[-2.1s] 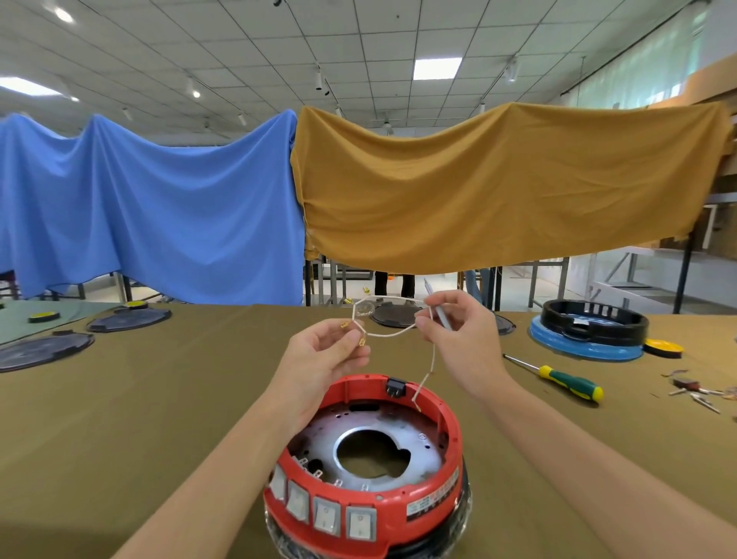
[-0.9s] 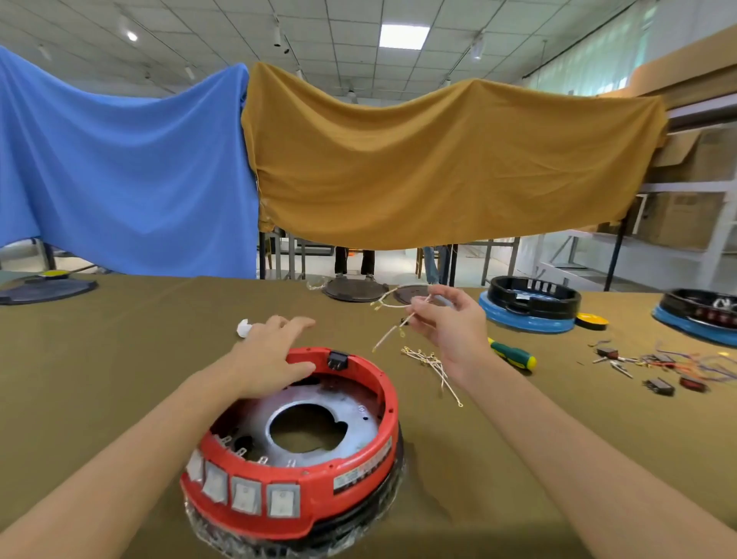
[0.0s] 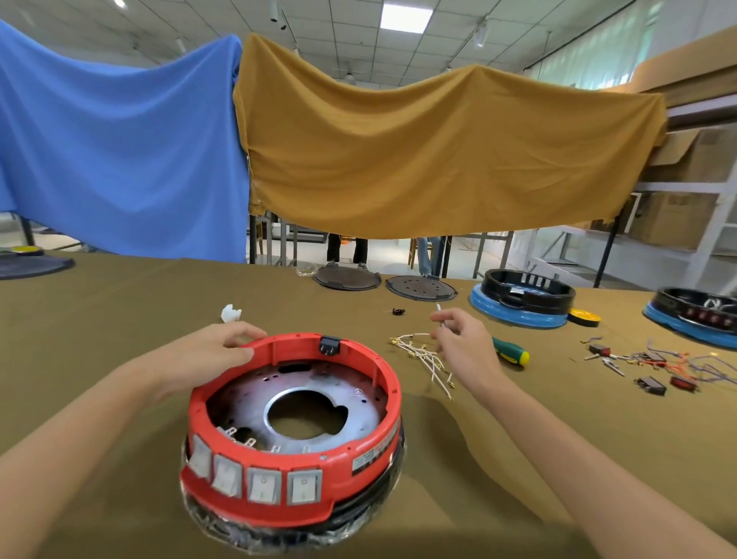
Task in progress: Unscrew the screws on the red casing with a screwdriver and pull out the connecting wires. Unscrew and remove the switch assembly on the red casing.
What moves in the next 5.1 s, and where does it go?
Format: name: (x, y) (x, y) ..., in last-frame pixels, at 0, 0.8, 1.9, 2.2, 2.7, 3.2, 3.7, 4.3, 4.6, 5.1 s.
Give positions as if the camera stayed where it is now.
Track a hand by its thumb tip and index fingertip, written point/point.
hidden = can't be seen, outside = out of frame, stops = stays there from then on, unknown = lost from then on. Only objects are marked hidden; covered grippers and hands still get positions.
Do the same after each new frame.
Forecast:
round red casing with switches: (295, 436) (287, 446) (285, 450) (280, 451) (283, 448) (291, 449) (288, 457) stops
slim gray screwdriver: (442, 317) (404, 353) (404, 385) (390, 376) (336, 288) (323, 306) (324, 314) (339, 355) (336, 358) (326, 357)
black power socket: (329, 345) (329, 345) (306, 350) stops
left hand: (251, 350)/(273, 340) (226, 363)/(254, 353) (302, 358)/(314, 348) (305, 356)/(310, 352) (309, 367)/(309, 351) (313, 361)/(316, 348) (309, 358)/(311, 348) (312, 350)/(321, 349) (311, 346)/(318, 347) (309, 345)/(314, 349)
right hand: (441, 328)/(430, 316) (406, 353)/(388, 346) (363, 317)/(351, 317) (388, 384)/(415, 390) (338, 276)/(331, 287) (318, 280)/(328, 306) (319, 284)/(326, 310) (329, 359)/(322, 354) (327, 361)/(315, 355) (320, 354)/(331, 347)

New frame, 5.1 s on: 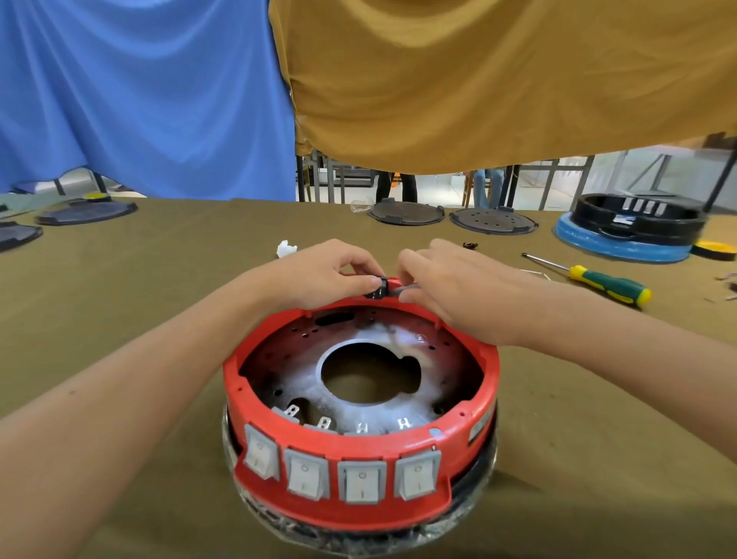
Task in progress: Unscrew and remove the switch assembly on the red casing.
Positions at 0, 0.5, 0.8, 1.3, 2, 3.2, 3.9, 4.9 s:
slim gray screwdriver: (405, 288) hidden hidden hidden (416, 259) (418, 263) (413, 257) (402, 268)
left hand: (377, 278)/(383, 283) (380, 279)/(386, 282) (379, 280)/(385, 281) (380, 289)/(387, 282) (385, 294)/(379, 278) (385, 292)/(387, 270) (385, 308)/(375, 279) (393, 312)/(389, 283)
right hand: (393, 287)/(405, 280) (382, 315)/(379, 322) (384, 326)/(394, 319) (377, 316)/(389, 322) (391, 266)/(397, 256) (399, 265)/(395, 270) (400, 243)/(399, 266) (380, 271)/(378, 291)

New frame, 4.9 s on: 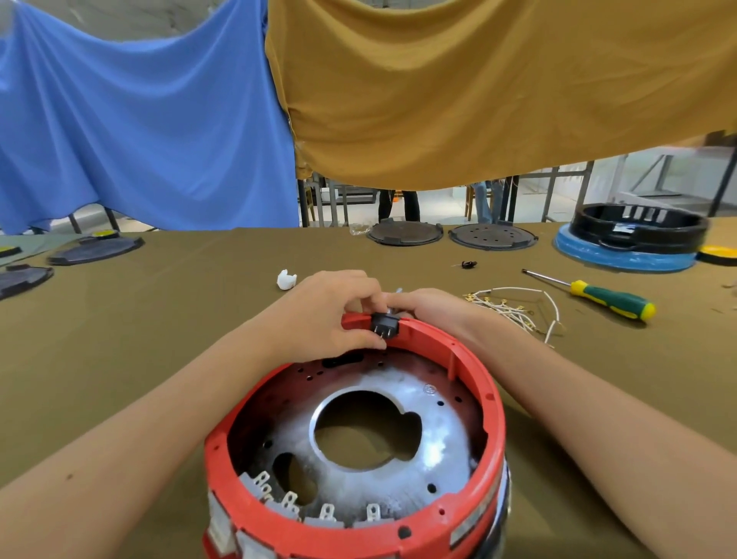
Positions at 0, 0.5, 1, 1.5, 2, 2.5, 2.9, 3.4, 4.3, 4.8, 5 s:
slim gray screwdriver: (396, 299) (392, 297) (395, 296) (397, 296) (400, 296) (404, 305) (407, 312) hidden hidden (449, 279) (420, 261)
left hand: (388, 345)/(383, 315) (390, 345)/(382, 314) (392, 321)/(382, 318) (393, 321)/(383, 315) (390, 321)/(383, 314) (389, 319)/(383, 315) (390, 319)/(384, 316) (393, 318)/(385, 314) (392, 315)/(387, 311) (388, 314)/(383, 314) (376, 300)/(377, 309)
right hand: (376, 301)/(376, 320) (375, 300)/(375, 314) (377, 323)/(373, 321) (373, 313)/(374, 324) (385, 295)/(390, 310) (370, 320)/(376, 320) (395, 304)/(409, 308) (383, 332)/(391, 334) (376, 319)/(368, 326) (439, 207)/(443, 232) (372, 282)/(393, 286)

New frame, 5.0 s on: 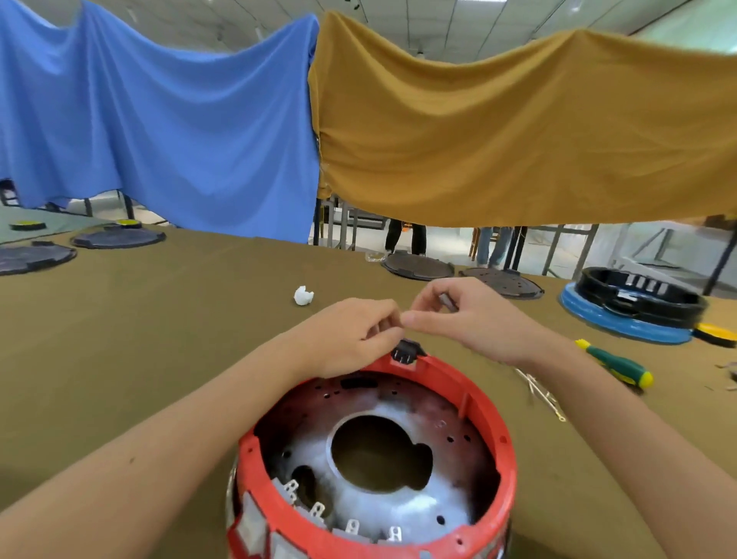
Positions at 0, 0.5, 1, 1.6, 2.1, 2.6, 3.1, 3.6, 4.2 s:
round red casing with switches: (373, 463) (371, 476) (372, 459) (374, 436) (374, 436) (366, 426) (369, 421) (383, 420) (386, 411)
slim gray screwdriver: (447, 302) hidden hidden hidden (445, 319) (558, 373) (532, 365) (497, 355) hidden
black power socket: (407, 350) (407, 346) (431, 310) (428, 319) (416, 313) (501, 314) (511, 380) stops
left hand: (399, 331)/(399, 340) (377, 338)/(382, 349) (371, 335)/(384, 343) (406, 321)/(409, 316) (398, 306)/(401, 336) (326, 333)/(338, 322) (320, 327)/(345, 322) (312, 352)/(322, 327) (407, 448)/(409, 409)
right hand: (401, 314)/(417, 320) (383, 351)/(403, 356) (430, 289)/(418, 305) (417, 292)/(419, 307) (407, 323)/(401, 301) (503, 303)/(497, 313) (515, 330)/(519, 333) (449, 350)/(446, 357) (465, 376)/(453, 373)

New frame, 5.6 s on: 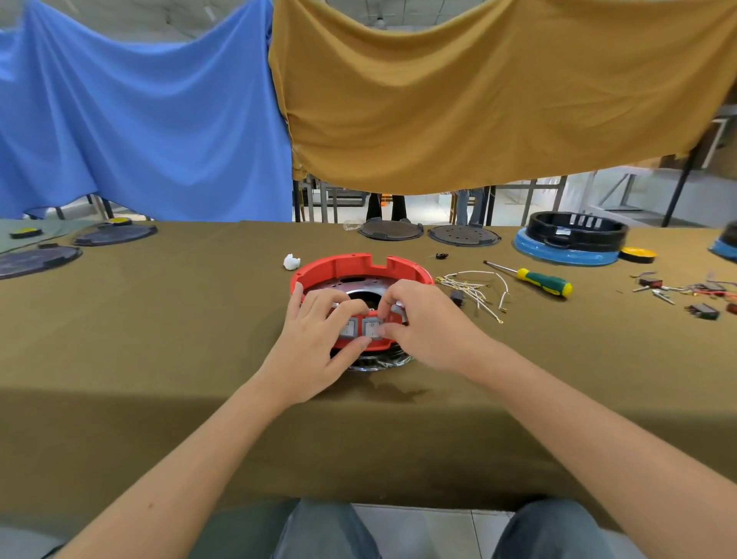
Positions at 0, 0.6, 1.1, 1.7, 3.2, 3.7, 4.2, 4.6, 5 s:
slim gray screwdriver: (400, 310) (400, 313) (401, 315) (398, 319) (393, 285) (383, 278) (378, 281) (382, 288) (385, 290)
left hand: (364, 335)/(362, 314) (365, 337)/(363, 318) (366, 338)/(364, 318) (367, 337)/(364, 318) (376, 327)/(366, 314) stops
right hand: (374, 324)/(379, 318) (373, 327)/(382, 321) (372, 329)/(383, 323) (370, 328)/(382, 324) (372, 259)/(388, 279) (371, 248)/(381, 274) (362, 248)/(383, 278) (376, 265)/(381, 281) (371, 252)/(387, 284)

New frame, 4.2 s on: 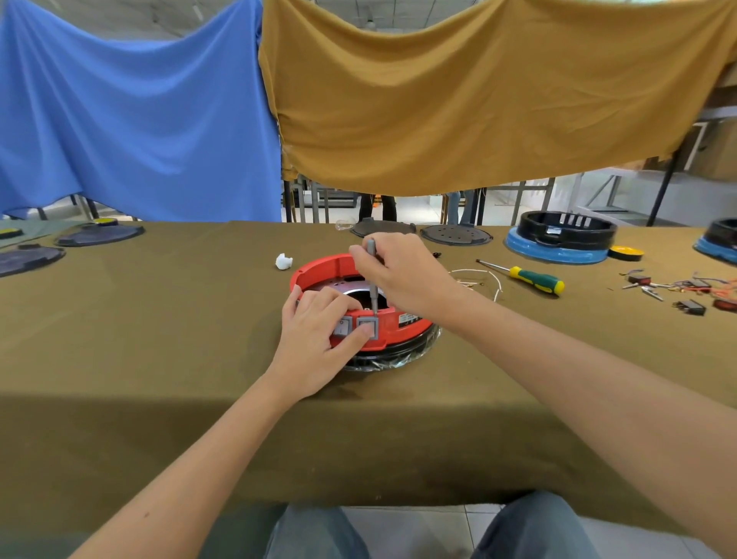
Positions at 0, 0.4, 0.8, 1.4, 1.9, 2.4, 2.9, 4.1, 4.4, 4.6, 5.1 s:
slim gray screwdriver: (373, 278) (377, 285) (380, 287) (376, 287) (387, 282) (379, 285) (379, 275) (349, 290) (350, 288) (396, 277) (378, 287)
right hand: (356, 244)/(378, 275) (370, 262)/(376, 278) (366, 248)/(382, 281) (367, 265)/(376, 281) (379, 249)/(386, 279) (369, 247)/(377, 282) (373, 235)/(378, 272) (329, 254)/(350, 283) (331, 248)/(348, 280) (385, 237)/(395, 277) (364, 248)/(375, 287)

